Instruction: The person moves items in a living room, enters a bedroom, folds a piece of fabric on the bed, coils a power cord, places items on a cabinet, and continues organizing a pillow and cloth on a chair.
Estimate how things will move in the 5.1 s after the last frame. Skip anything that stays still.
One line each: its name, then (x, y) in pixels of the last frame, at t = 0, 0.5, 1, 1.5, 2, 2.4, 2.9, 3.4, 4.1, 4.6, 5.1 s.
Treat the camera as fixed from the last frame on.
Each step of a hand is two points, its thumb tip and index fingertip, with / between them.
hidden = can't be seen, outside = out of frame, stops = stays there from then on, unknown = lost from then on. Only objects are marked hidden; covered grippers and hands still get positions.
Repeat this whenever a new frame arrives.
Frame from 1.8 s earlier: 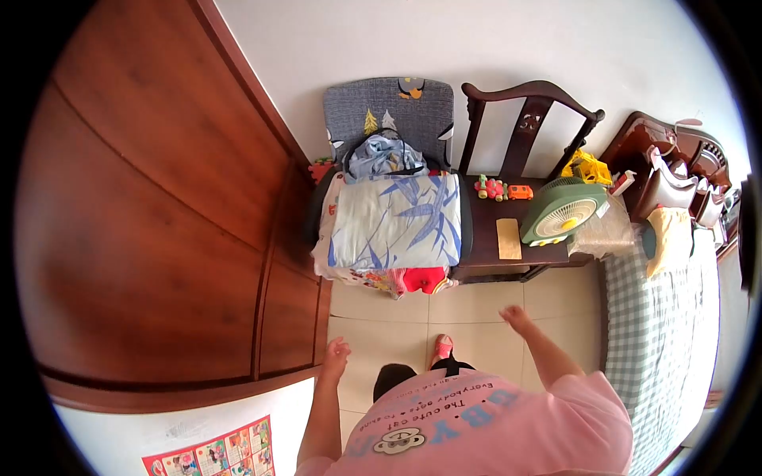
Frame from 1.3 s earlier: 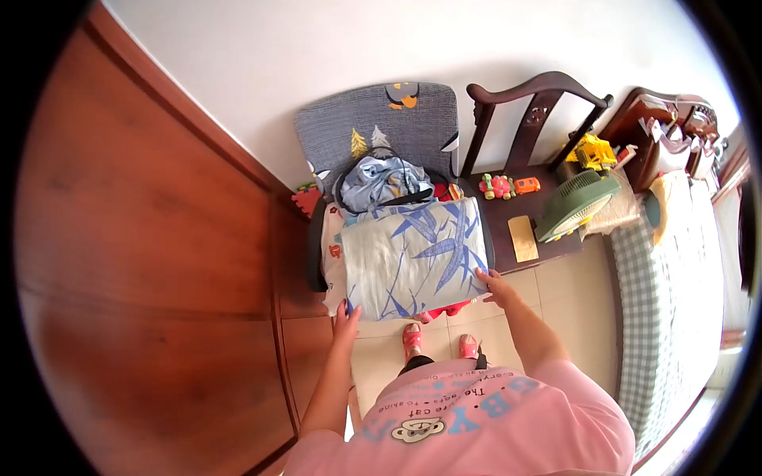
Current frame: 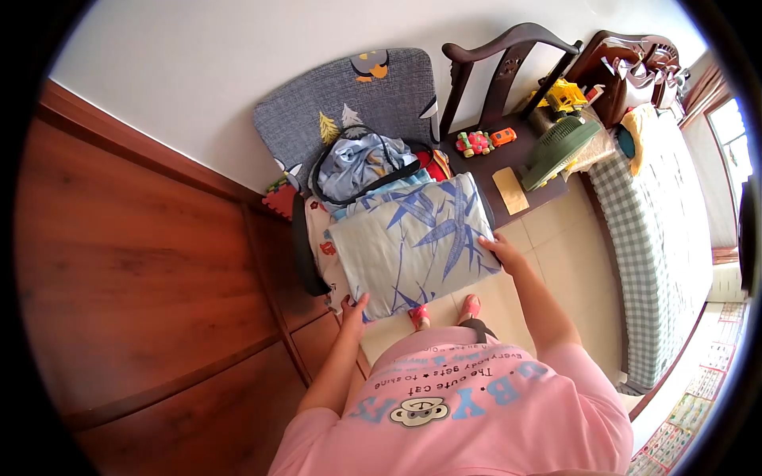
bamboo-print quilted cloth: (412, 246) (422, 249) (595, 278) (624, 396) (623, 387) (647, 375) (680, 352) (707, 303) (689, 313) (681, 311) (702, 295)
left hand: (367, 296)/(351, 296) (346, 296)/(349, 280) (464, 294)/(463, 284) (602, 375)/(589, 387) (643, 401)/(646, 396) (669, 369)/(665, 373) (705, 361)/(707, 356) (728, 323)/(730, 314) (712, 325)/(712, 321) (709, 307)/(706, 305) (733, 279)/(733, 273)
right hand: (482, 238)/(483, 238) (500, 263)/(494, 243) (630, 335)/(639, 324) (631, 428)/(638, 428) (640, 429)/(644, 426) (672, 409)/(674, 407) (689, 387)/(693, 383) (706, 359)/(708, 356) (715, 322)/(711, 320) (712, 320)/(712, 316) (725, 330)/(725, 328)

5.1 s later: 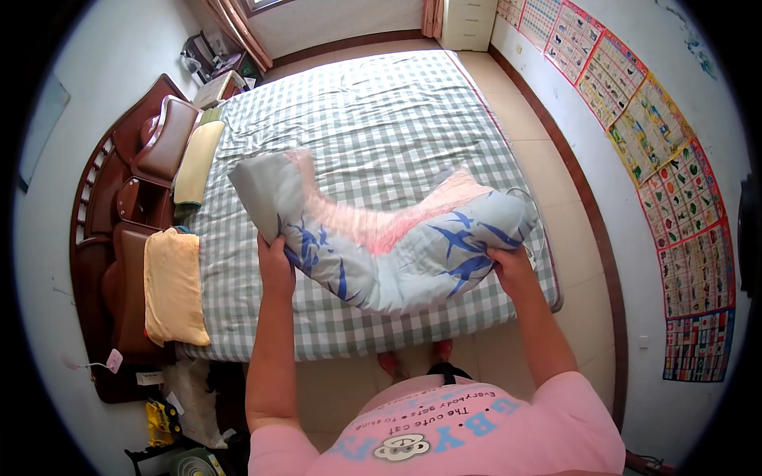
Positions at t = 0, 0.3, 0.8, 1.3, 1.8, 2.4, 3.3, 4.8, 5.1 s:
bamboo-print quilted cloth: (383, 244) (388, 251) (392, 275) stops
white charger with cable: (528, 266) (528, 266) (528, 266) (528, 266) (528, 266) (523, 264) (524, 343) (676, 321) (692, 263)
left hand: (282, 237)/(275, 218) (309, 279)/(301, 267) (338, 334)/(336, 327) (355, 338)/(355, 333) (428, 307)/(426, 303) (460, 315)/(455, 313) (492, 327)/(494, 309) (681, 317)/(679, 317) (696, 281)/(695, 277)
right hand: (491, 249)/(489, 229) (473, 286)/(476, 271) (453, 314)/(449, 310) (493, 354)/(491, 353) (533, 291)/(540, 289) (523, 261)/(534, 257) (536, 364)/(537, 334) (714, 320)/(710, 302) (710, 260)/(715, 250)

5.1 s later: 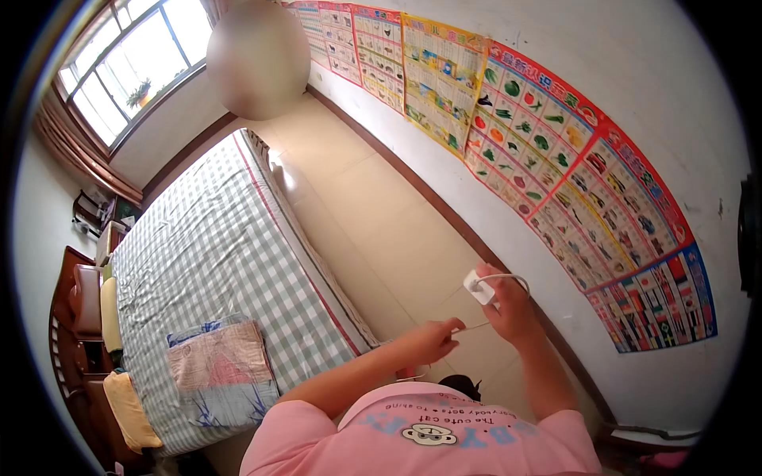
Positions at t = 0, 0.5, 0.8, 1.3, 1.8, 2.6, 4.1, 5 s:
white charger with cable: (481, 287) (441, 190) (371, 77) (326, 78) (286, 49) (262, 27) (246, 6) (243, 11)
left hand: (457, 346)/(463, 333) (422, 155)/(422, 146) (382, 134)/(382, 132) (318, 65)/(320, 62) (286, 51)/(285, 51) (257, 27)/(259, 28) (243, 16)/(241, 15) (241, 11)/(244, 12)
right hand: (488, 294)/(487, 272) (451, 167)/(422, 160) (367, 69)/(363, 53) (326, 66)/(315, 67) (288, 45)/(281, 44) (260, 21)/(260, 25) (246, 6)/(246, 5) (243, 9)/(243, 10)

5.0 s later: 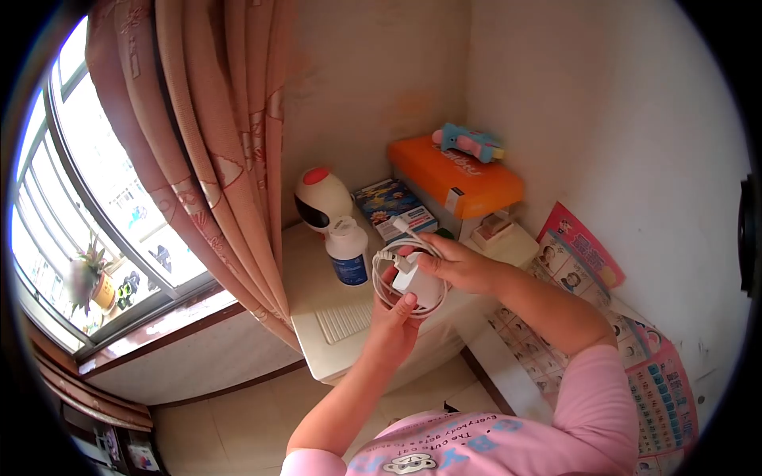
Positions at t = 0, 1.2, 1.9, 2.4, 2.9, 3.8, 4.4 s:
white charger with cable: (410, 276) (422, 191) (391, 204) stops
green toy car: (444, 234) (444, 234) (444, 234) (444, 234) (444, 234) (444, 234) (425, 264)
left hand: (410, 297)/(405, 262) (404, 316)/(403, 295) unknown
right hand: (417, 260)/(400, 249) (429, 189)/(426, 166) (392, 199)/(405, 187) (397, 201)/(407, 168) (405, 206)/(407, 198) (406, 243)/(395, 217) (439, 276)/(417, 253)

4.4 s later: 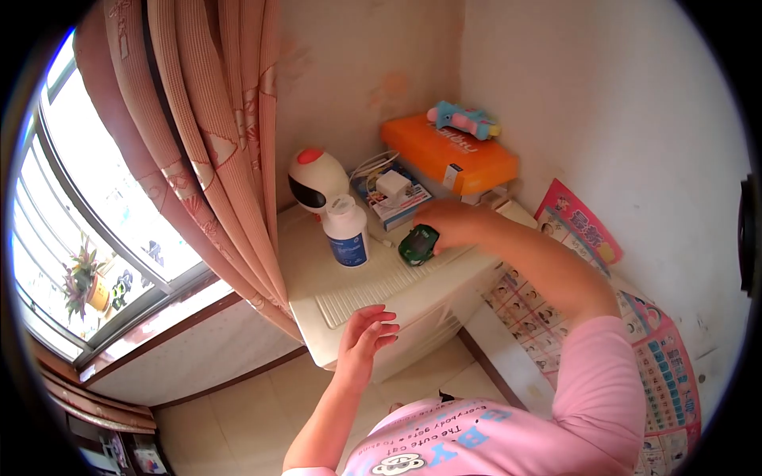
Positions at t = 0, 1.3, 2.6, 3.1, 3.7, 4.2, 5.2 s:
left hand: (377, 323)/(381, 309) (353, 327)/(358, 312) outside unknown
right hand: (441, 253)/(418, 230) (401, 206)/(398, 206) (461, 471)/(457, 468) outside outside unknown

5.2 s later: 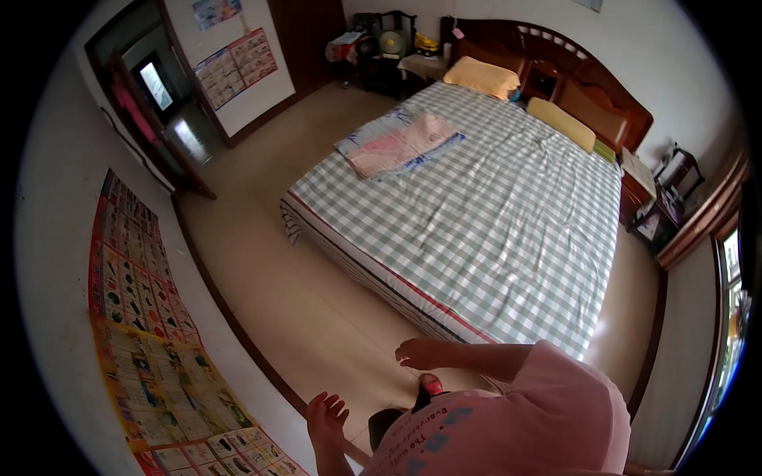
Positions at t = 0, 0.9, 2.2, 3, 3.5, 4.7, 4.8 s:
bamboo-print quilted cloth: (399, 143) (399, 143) (399, 143) (399, 143) (399, 143) (395, 126) (391, 126)
left hand: (318, 403)/(323, 395) (201, 201)/(207, 201) (234, 91)/(237, 93) (310, 73)/(312, 76) (344, 75)/(345, 78) (378, 83)/(394, 81) (380, 84)/(395, 82)
right hand: (403, 365)/(402, 360) (271, 228)/(275, 228) (265, 124)/(266, 127) (305, 133)/(306, 136) (353, 145)/(355, 154) (360, 67)/(360, 67) (359, 64)/(360, 63)

